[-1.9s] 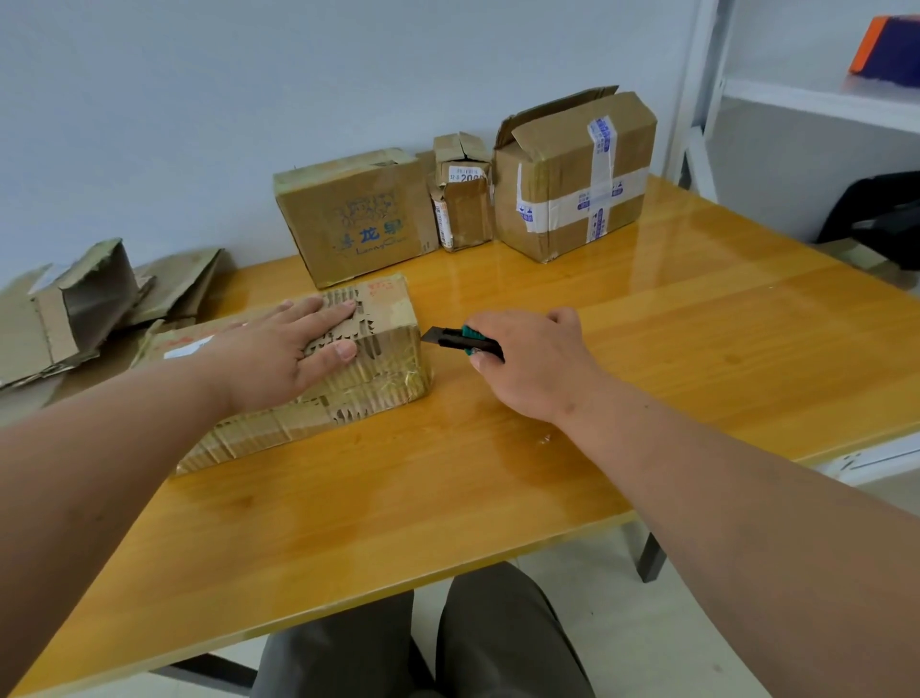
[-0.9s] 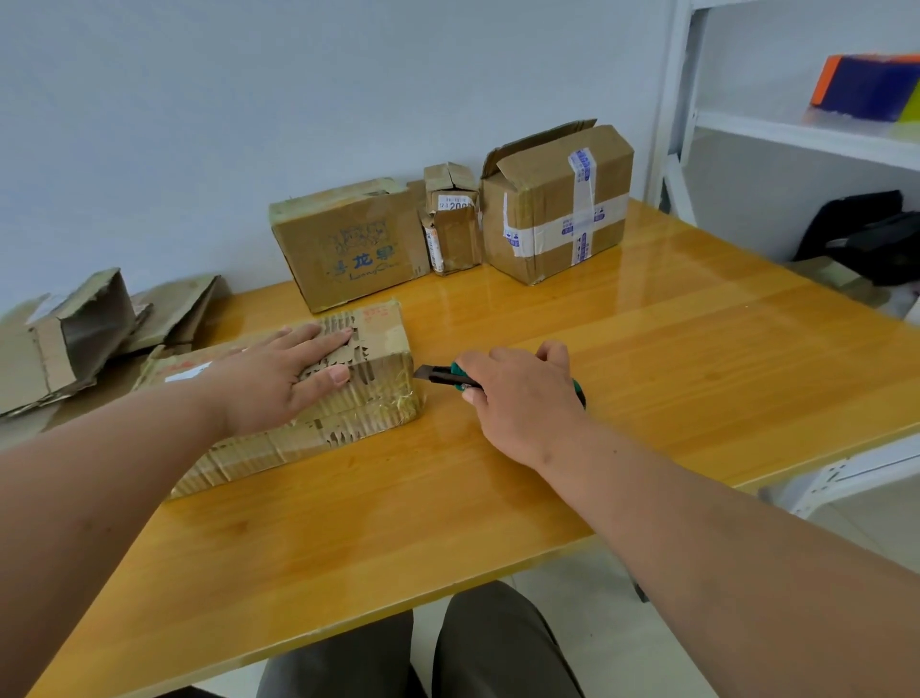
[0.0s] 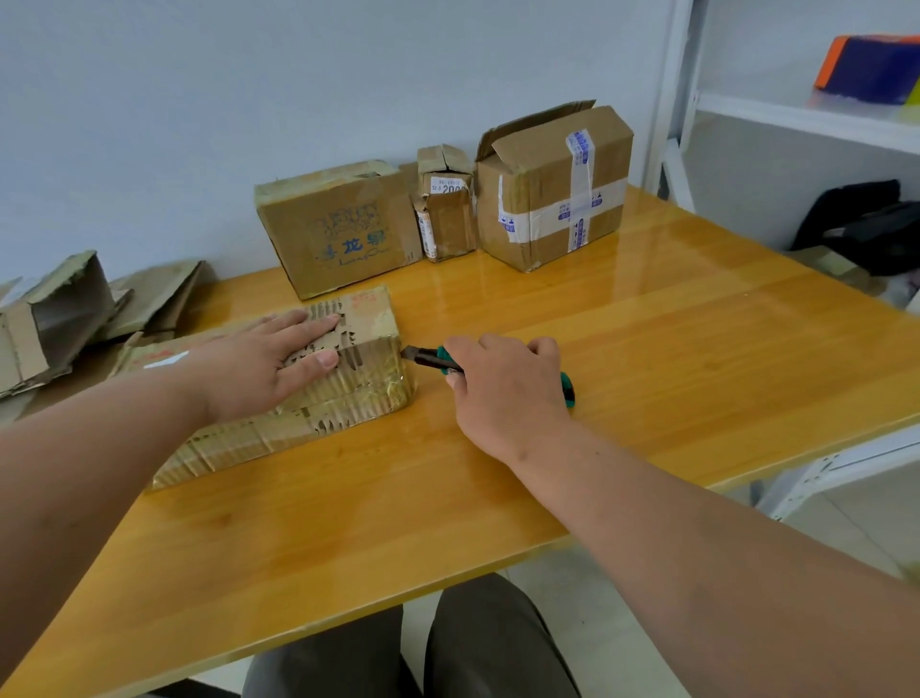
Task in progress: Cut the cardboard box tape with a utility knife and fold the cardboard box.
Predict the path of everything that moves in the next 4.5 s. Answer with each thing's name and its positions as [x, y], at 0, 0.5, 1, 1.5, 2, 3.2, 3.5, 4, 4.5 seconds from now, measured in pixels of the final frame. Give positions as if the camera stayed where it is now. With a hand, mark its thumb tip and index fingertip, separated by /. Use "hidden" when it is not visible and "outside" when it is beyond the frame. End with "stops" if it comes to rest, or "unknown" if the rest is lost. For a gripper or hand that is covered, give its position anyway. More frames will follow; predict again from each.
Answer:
long taped cardboard box with white label: [267, 386] [266, 375] [270, 376] [271, 373] [270, 375] [295, 376] [296, 369] stops
green and black utility knife: [486, 373] [499, 395] [492, 373] [490, 379] [497, 396] [468, 410] [452, 401] [408, 405] [373, 449]
left hand: [330, 356]/[337, 314] [331, 348]/[335, 314] [333, 349]/[338, 314] [333, 350]/[337, 316] [335, 350]/[339, 316] [313, 347]/[325, 315] [314, 343]/[325, 314] [320, 332]/[331, 310] [321, 331]/[328, 309]
right hand: [454, 359]/[443, 346] [464, 395]/[444, 379] [457, 359]/[451, 343] [454, 372]/[442, 353] [465, 388]/[447, 379] [460, 378]/[453, 373] [447, 373]/[438, 370] [407, 382]/[401, 379] [367, 419]/[360, 413]

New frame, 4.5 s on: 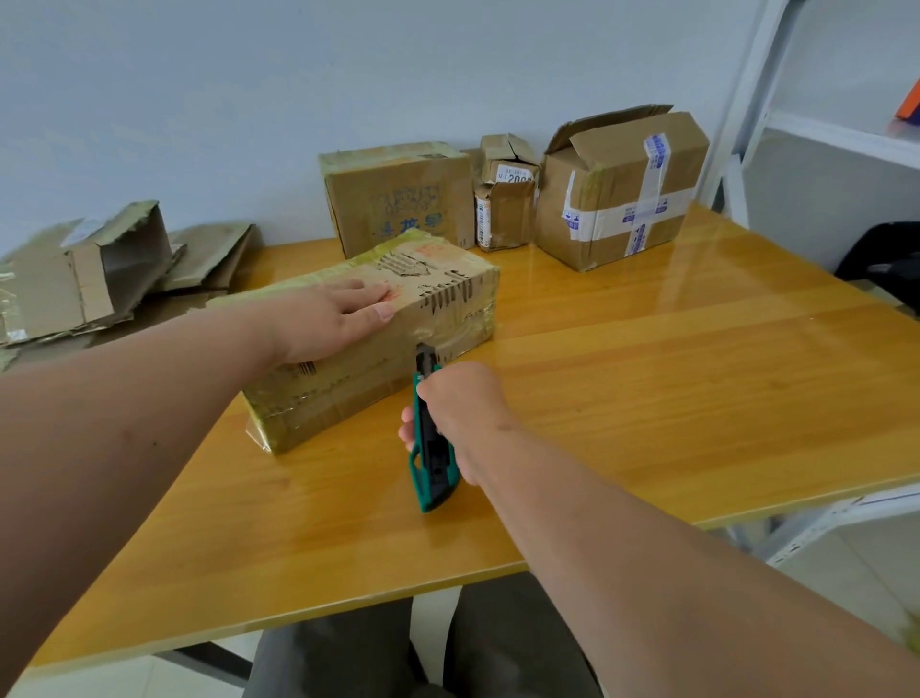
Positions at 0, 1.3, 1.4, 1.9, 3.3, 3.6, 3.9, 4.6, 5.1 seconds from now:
long taped cardboard box with white label: [362, 335] [361, 322] [361, 322] [362, 320] [361, 317] [363, 317] [360, 318] [353, 319] [345, 320]
green and black utility knife: [431, 429] [427, 418] [435, 417] [469, 366] [370, 457] [359, 489] [372, 493] [423, 475] [464, 432]
left hand: [399, 305]/[397, 285] [343, 334]/[344, 296] [354, 336]/[345, 297] [350, 332]/[349, 296] [352, 326]/[346, 292] [352, 323]/[344, 291] [353, 322]/[342, 289] [283, 337]/[313, 319] [353, 341]/[356, 304]
right hand: [429, 399]/[420, 392] [418, 384]/[407, 385] [425, 384]/[417, 388] [466, 337]/[459, 336] [356, 419]/[341, 413] [343, 449]/[328, 433] [344, 449]/[330, 449] [386, 433]/[378, 433] [433, 392]/[441, 412]

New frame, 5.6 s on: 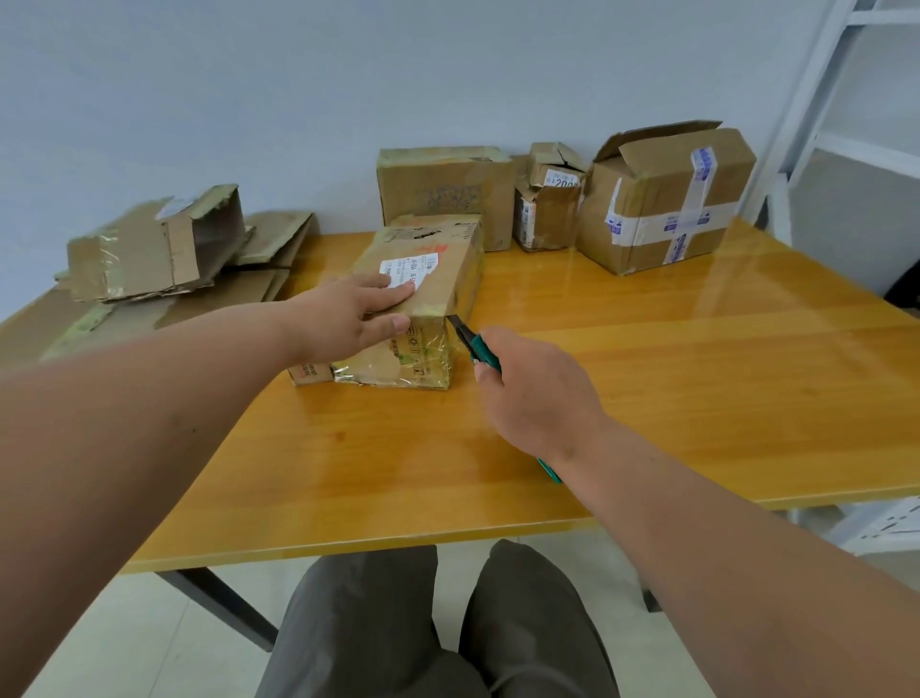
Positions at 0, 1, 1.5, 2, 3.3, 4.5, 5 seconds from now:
green and black utility knife: [505, 394] [503, 411] [507, 433] [499, 399] [505, 430] [506, 458] [500, 445]
right hand: [481, 357]/[491, 372] [483, 374]/[481, 387] [493, 405]/[483, 416] [485, 371]/[483, 377] [484, 382]/[487, 394] [485, 415]/[478, 422] [481, 399]/[477, 410]

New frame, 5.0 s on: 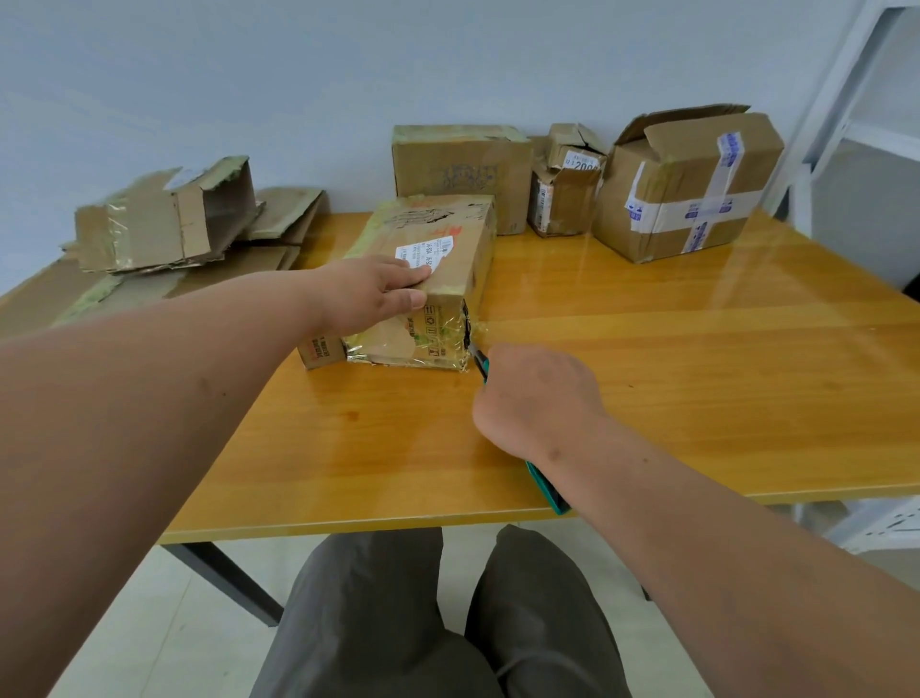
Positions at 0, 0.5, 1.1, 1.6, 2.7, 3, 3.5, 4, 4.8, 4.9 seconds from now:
long taped cardboard box with white label: [418, 281] [420, 279] [426, 275] [428, 272] [434, 274] [469, 277] [473, 276] [471, 280] [467, 285] [464, 284]
green and black utility knife: [517, 429] [515, 453] [572, 396] [535, 367] [599, 402] [624, 375] [587, 380] stops
left hand: [426, 293]/[433, 266] [425, 294]/[432, 266] [460, 308]/[463, 250] [470, 294]/[456, 269] [460, 296]/[473, 261] [449, 298]/[483, 272] [428, 311]/[486, 275] [421, 316]/[481, 281] [402, 303]/[426, 281] [430, 326]/[426, 276]
right hand: [499, 382]/[494, 393] [491, 400]/[484, 415] [538, 360]/[541, 371] [507, 336]/[511, 345] [547, 370]/[547, 387] [597, 354]/[590, 340] [443, 345]/[451, 378] [433, 383]/[436, 404] [488, 355]/[516, 371] [493, 328]/[524, 358]

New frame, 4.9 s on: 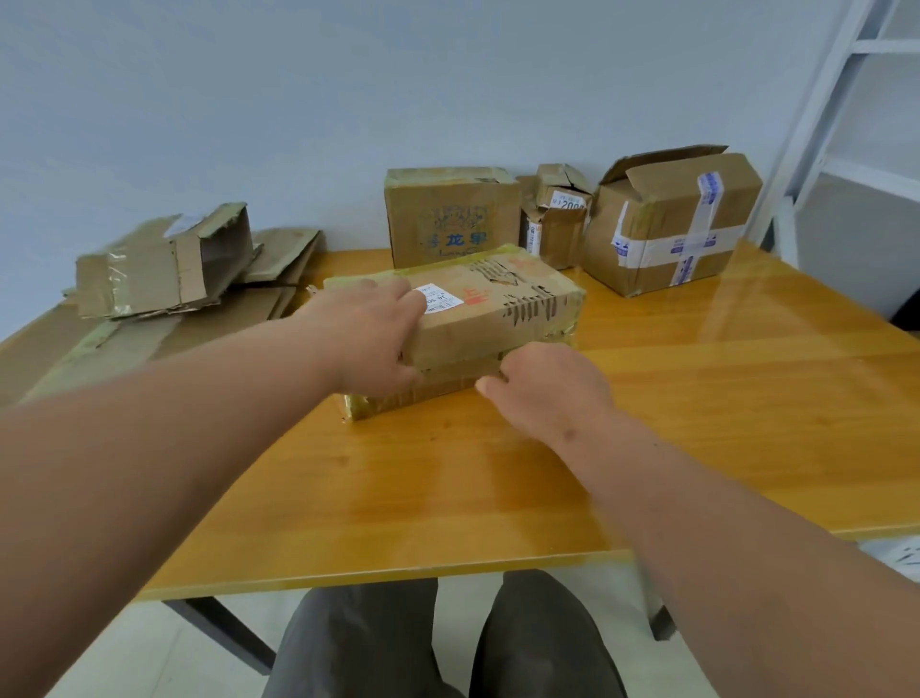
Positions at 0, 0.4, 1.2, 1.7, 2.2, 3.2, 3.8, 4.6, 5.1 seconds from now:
long taped cardboard box with white label: [453, 327] [454, 323] [418, 293] [423, 290] [412, 302] [418, 298] [450, 290] [470, 308] [469, 303]
green and black utility knife: [573, 425] [573, 425] [573, 425] [573, 425] [573, 425] [573, 425] [577, 426] [544, 435] [474, 422]
left hand: [419, 368]/[416, 319] [423, 366]/[425, 317] [336, 284]/[402, 225] [312, 268]/[408, 228] [304, 300]/[312, 249] [344, 291]/[337, 256] [389, 286]/[370, 260] [408, 349]/[430, 293] [423, 341]/[435, 293]
right hand: [483, 369]/[513, 399] [566, 364]/[573, 369] [476, 288]/[495, 252] [508, 290]/[493, 236] [509, 282]/[494, 243] [525, 272]/[528, 224] [525, 393]/[579, 390] [496, 384]/[486, 396] [475, 393]/[447, 401]

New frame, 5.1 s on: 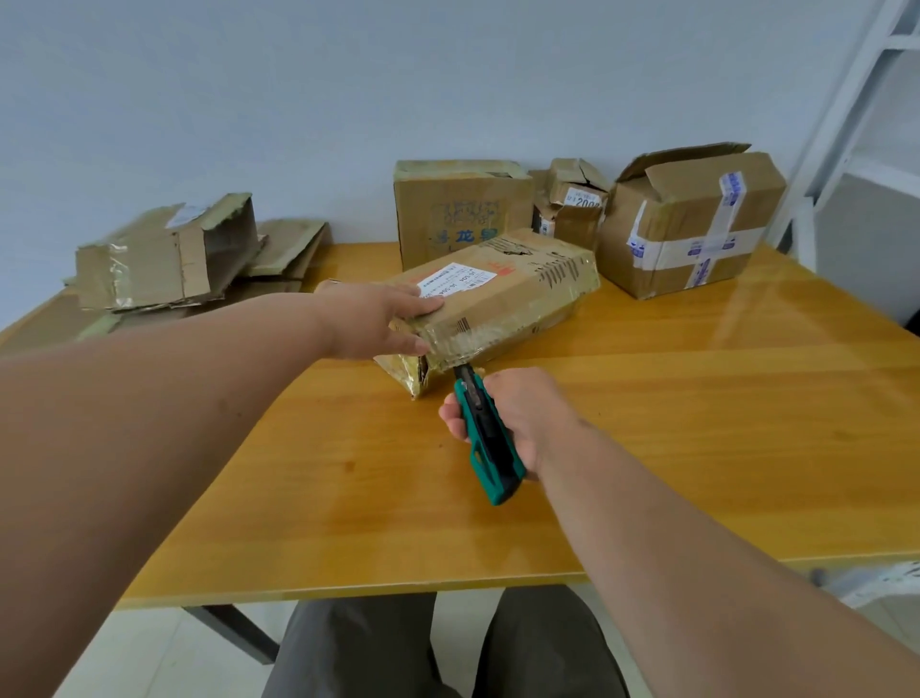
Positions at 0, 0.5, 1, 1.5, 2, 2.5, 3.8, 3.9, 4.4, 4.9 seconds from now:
long taped cardboard box with white label: [482, 305] [479, 306] [480, 305] [480, 305] [479, 305] [478, 307] [469, 303] [480, 305] [466, 330] [457, 331]
green and black utility knife: [487, 435] [457, 443] [463, 479] [544, 439] [469, 450] [462, 457] [624, 412] [631, 416] stops
left hand: [433, 345]/[446, 294] [434, 342]/[447, 296] [439, 343]/[450, 298] [438, 344]/[446, 300] [439, 344]/[448, 299] [438, 344]/[446, 302] [449, 371]/[435, 319] [459, 358]/[436, 328] [366, 297]/[355, 306] [360, 296]/[339, 306]
right hand: [486, 400]/[457, 407] [462, 401]/[433, 405] [437, 408]/[412, 425] [532, 388]/[510, 399] [463, 398]/[439, 410] [453, 394]/[428, 407] [591, 349]/[606, 373] [604, 332]/[609, 374] [588, 354]/[580, 364] [621, 344]/[608, 351]

